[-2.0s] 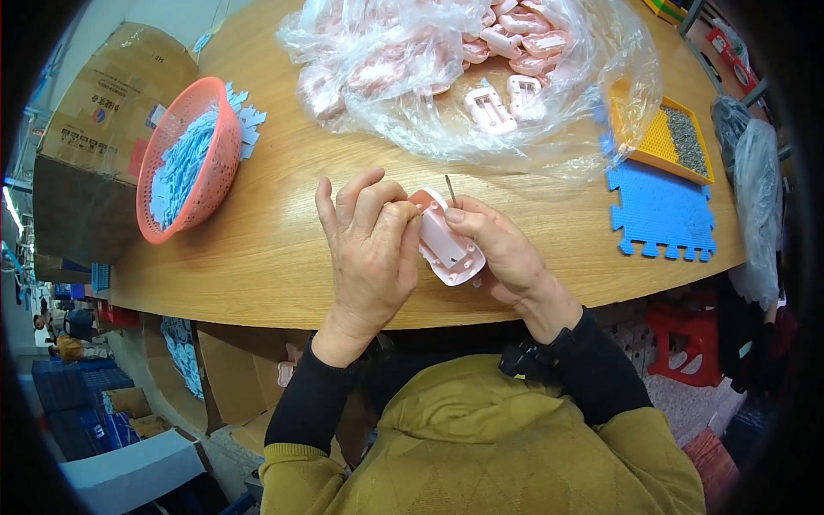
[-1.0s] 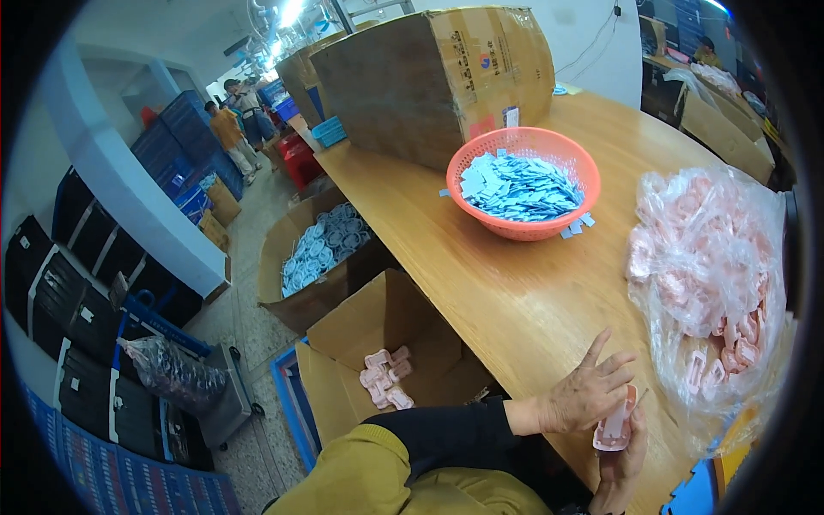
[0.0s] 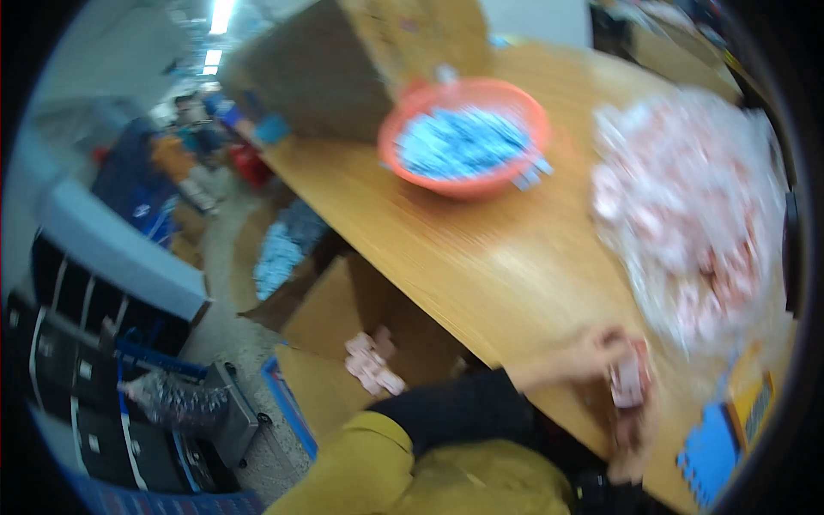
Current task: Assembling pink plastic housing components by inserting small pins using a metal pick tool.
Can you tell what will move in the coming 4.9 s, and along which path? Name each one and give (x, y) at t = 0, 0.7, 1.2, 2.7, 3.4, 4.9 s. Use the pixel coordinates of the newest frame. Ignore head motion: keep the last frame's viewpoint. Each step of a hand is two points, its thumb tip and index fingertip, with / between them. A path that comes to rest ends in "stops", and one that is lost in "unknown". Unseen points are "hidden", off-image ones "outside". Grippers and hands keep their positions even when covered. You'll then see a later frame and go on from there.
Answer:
pink plastic housing: (628, 375) (623, 360) (636, 360) (585, 371) stops
metal pick tool: hidden (647, 354) (661, 354) (669, 378) hidden (626, 356)
small metal spring contact: (589, 389) (589, 389) (589, 389) hidden hidden (609, 363)
left hand: (624, 349)/(625, 346) (627, 340)/(622, 342) (605, 350)/(605, 337) (584, 333)/(611, 342) (603, 352)/(608, 328) (593, 343)/(605, 328)
right hand: (648, 371)/(635, 346) (644, 357)/(623, 354) (654, 361)/(639, 353) (666, 385)/(669, 372) (637, 355)/(643, 349) (618, 371)/(616, 372)

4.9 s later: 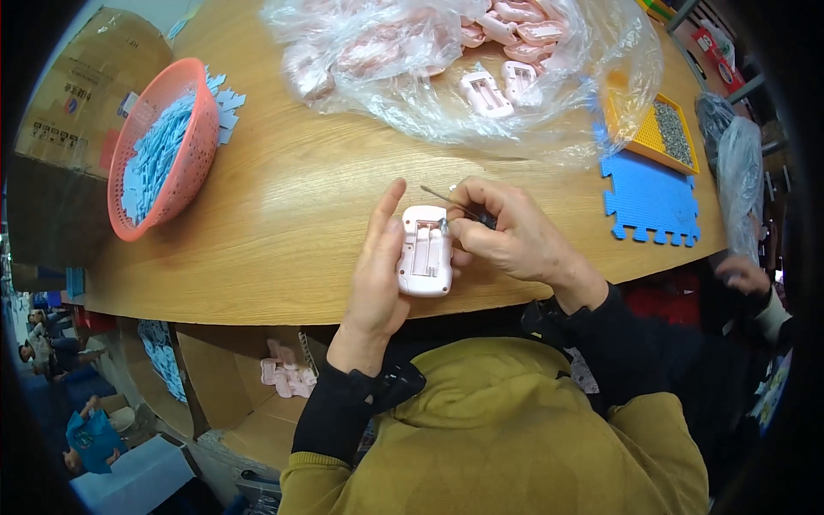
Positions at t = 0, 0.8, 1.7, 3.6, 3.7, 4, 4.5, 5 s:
pink plastic housing: (425, 251) (438, 261) (434, 259) (410, 241) (403, 244) (448, 235) (437, 233) (424, 243)
metal pick tool: (457, 205) (436, 221) (429, 240) (422, 242) (416, 246) (417, 234) (420, 215) (422, 195)
left hand: (402, 221)/(412, 190) (418, 246)/(424, 204) (410, 242)/(422, 208) (380, 233)/(391, 199) (374, 232)/(386, 198) (432, 230)/(435, 190) (425, 227)/(433, 195) (422, 229)/(416, 195)
right hand: (459, 228)/(459, 229) (454, 232)/(455, 218) (448, 241)/(445, 229) (440, 237)/(416, 214) (439, 239)/(412, 216) (468, 214)/(458, 200) (443, 207)/(433, 191) (430, 221)/(422, 193)

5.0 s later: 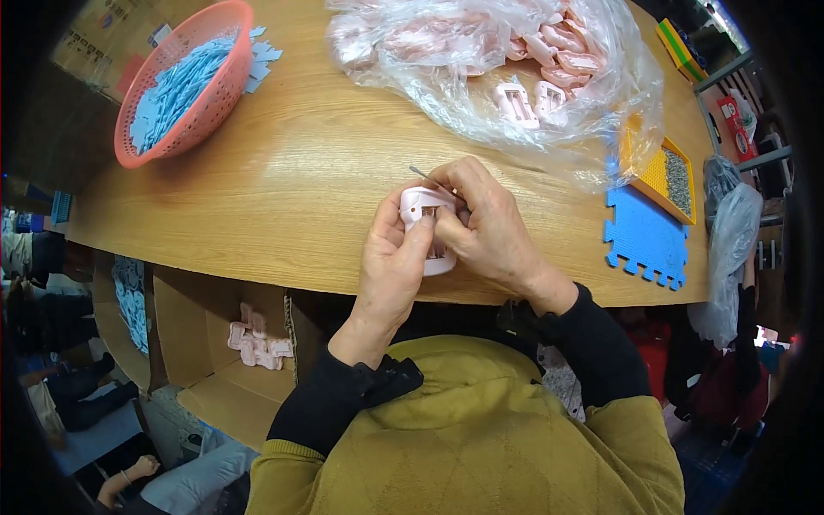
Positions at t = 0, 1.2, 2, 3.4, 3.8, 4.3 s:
pink plastic housing: (427, 229) (419, 226) (443, 246) (541, 238) (514, 230) (492, 206)
metal pick tool: (435, 183) (434, 178) (437, 187) hidden (541, 194) (521, 187)
left hand: (430, 214)/(429, 182) (411, 206)/(420, 179) (430, 224)/(454, 210) (514, 206)/(525, 185) (509, 186)/(512, 179) (487, 159)/(504, 157)
right hand: (438, 208)/(435, 181) (437, 208)/(428, 178) (451, 224)/(457, 200) (549, 213)/(522, 179) (526, 202)/(508, 183) (502, 219)/(484, 194)

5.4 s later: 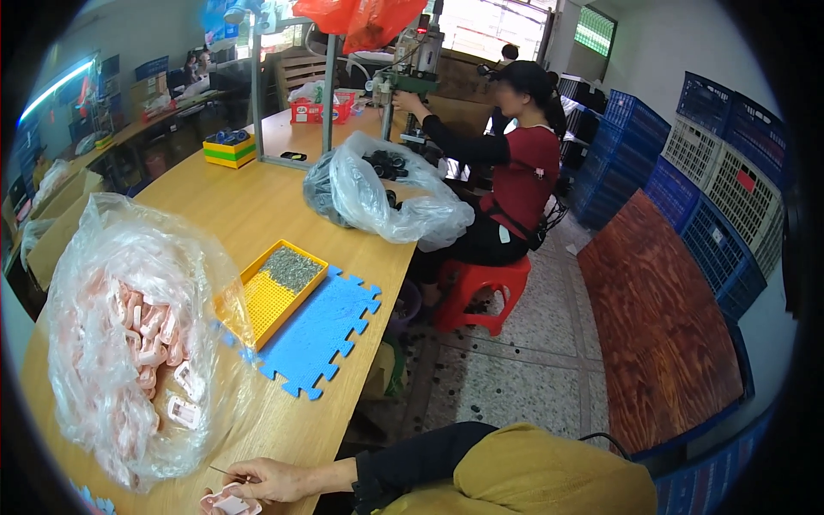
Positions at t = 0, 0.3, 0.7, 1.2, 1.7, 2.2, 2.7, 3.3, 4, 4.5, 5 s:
pink plastic housing: (229, 502) (223, 514) outside outside hidden hidden hidden hidden hidden hidden hidden
metal pick tool: (227, 473) (233, 465) (243, 453) (248, 457) (176, 390) hidden hidden (216, 464) (207, 470) stops
left hand: (207, 509)/(211, 494) outside/(191, 511) outside outside unknown
right hand: (234, 491)/(228, 486) (255, 462)/(245, 454) (246, 457)/(237, 456) (257, 466)/(248, 464) (191, 389)/(183, 387) (192, 382)/(178, 371) (182, 369)/(171, 361) (240, 452)/(216, 452) (191, 398)/(131, 265) (390, 271)/(380, 245) unknown

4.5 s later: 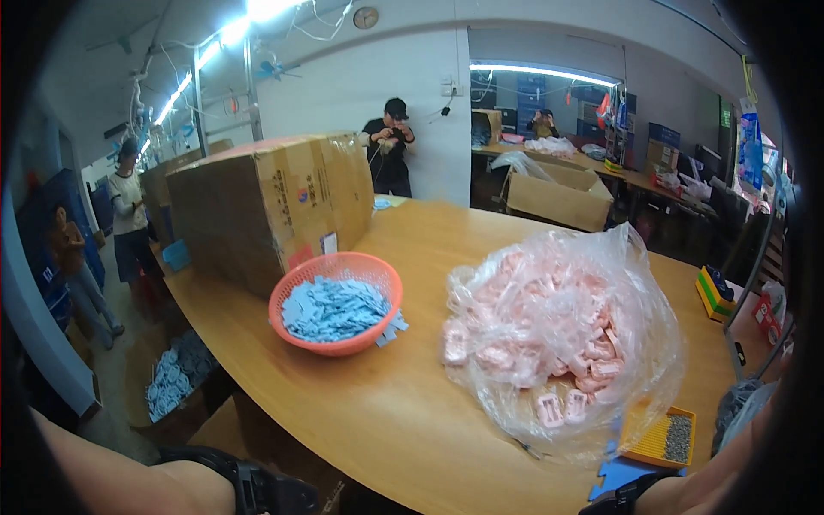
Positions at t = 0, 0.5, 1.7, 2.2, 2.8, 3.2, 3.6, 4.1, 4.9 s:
right hand: (697, 496)/(715, 475) (598, 426)/(612, 350) (514, 502)/(566, 456) (536, 459)/(534, 451) (488, 439)/(513, 385) (518, 387)/(522, 325) (537, 380)/(551, 308) (495, 375)/(516, 309) (574, 353)/(571, 317)

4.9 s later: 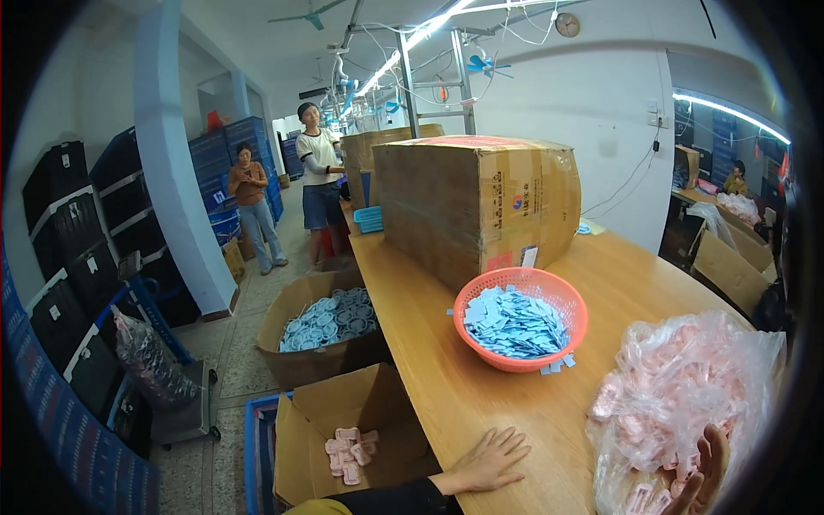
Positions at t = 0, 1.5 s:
right hand: (698, 474)/(717, 434) (664, 466)/(676, 438)

